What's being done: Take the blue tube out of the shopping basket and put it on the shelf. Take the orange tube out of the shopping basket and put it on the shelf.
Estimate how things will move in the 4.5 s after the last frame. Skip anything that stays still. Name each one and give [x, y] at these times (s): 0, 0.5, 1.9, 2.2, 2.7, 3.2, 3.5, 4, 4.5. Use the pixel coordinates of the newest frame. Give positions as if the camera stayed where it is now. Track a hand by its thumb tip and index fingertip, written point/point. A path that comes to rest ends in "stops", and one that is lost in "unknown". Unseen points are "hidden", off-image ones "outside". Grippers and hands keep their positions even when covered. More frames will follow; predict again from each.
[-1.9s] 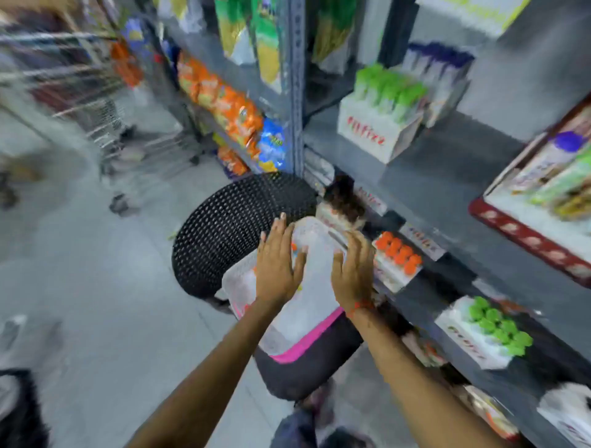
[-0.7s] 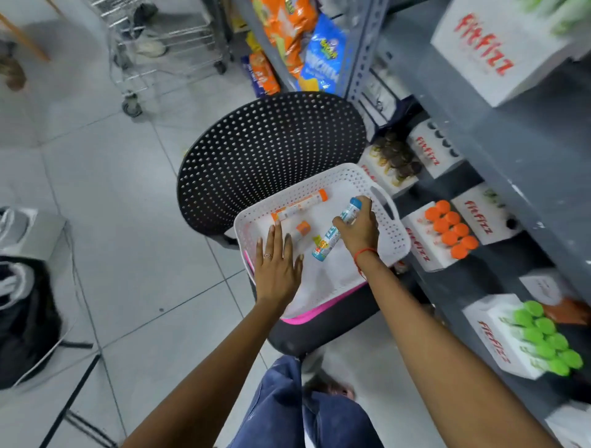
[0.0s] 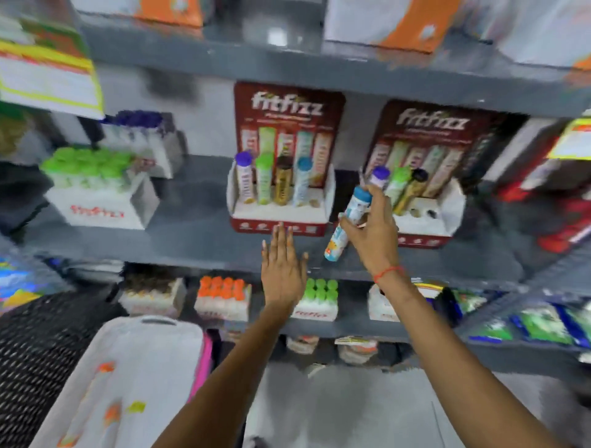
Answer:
blue-capped tablet tube: [347, 224] [447, 212] [422, 193] [423, 194] [425, 194] stops
orange-capped tablet tube: [109, 432] [109, 432] [109, 432] [109, 432] [109, 432] [109, 432] [108, 444] outside [111, 426]
left hand: [304, 255]/[287, 232] [371, 252]/[356, 224] [374, 257]/[348, 233] [374, 257]/[349, 233] [373, 256]/[348, 233] [249, 303]/[219, 280] [115, 417]/[65, 422] outside outside
right hand: [343, 217]/[363, 188] [452, 202]/[480, 180] [421, 190]/[434, 166] [427, 194]/[435, 169] [431, 196]/[453, 167] [259, 265]/[263, 241] [123, 376]/[116, 351] outside outside

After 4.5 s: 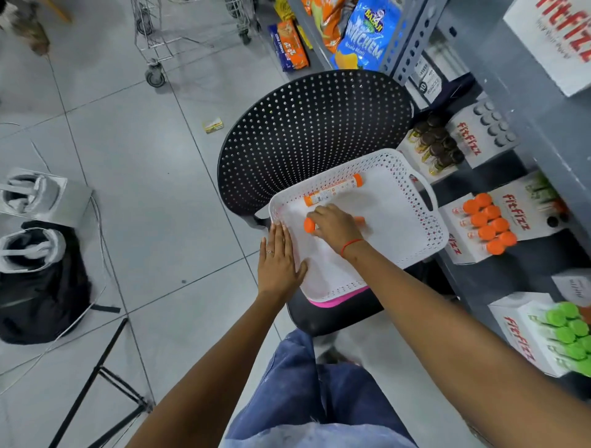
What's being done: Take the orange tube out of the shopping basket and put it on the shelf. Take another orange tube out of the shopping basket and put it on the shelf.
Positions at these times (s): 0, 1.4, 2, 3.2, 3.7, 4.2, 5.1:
orange-capped tablet tube: [332, 223] outside outside outside outside hidden hidden
orange-capped tablet tube: [332, 190] [332, 190] [332, 190] [332, 190] [332, 190] [332, 190] [342, 204]
left hand: [307, 256]/[283, 226] outside outside outside outside [439, 232]/[418, 192] [313, 238]/[291, 214]
right hand: [314, 225]/[310, 213] outside outside outside outside [488, 168]/[508, 142] [366, 210]/[366, 199]

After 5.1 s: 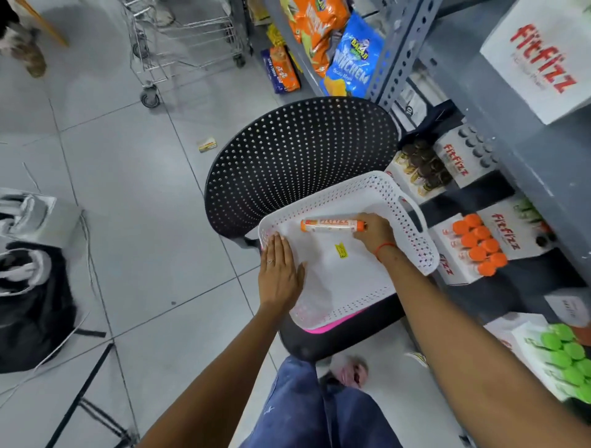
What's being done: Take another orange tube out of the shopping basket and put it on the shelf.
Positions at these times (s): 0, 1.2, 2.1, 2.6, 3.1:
orange-capped tablet tube: [332, 225] hidden outside outside outside
left hand: [302, 261]/[280, 237] outside outside outside outside

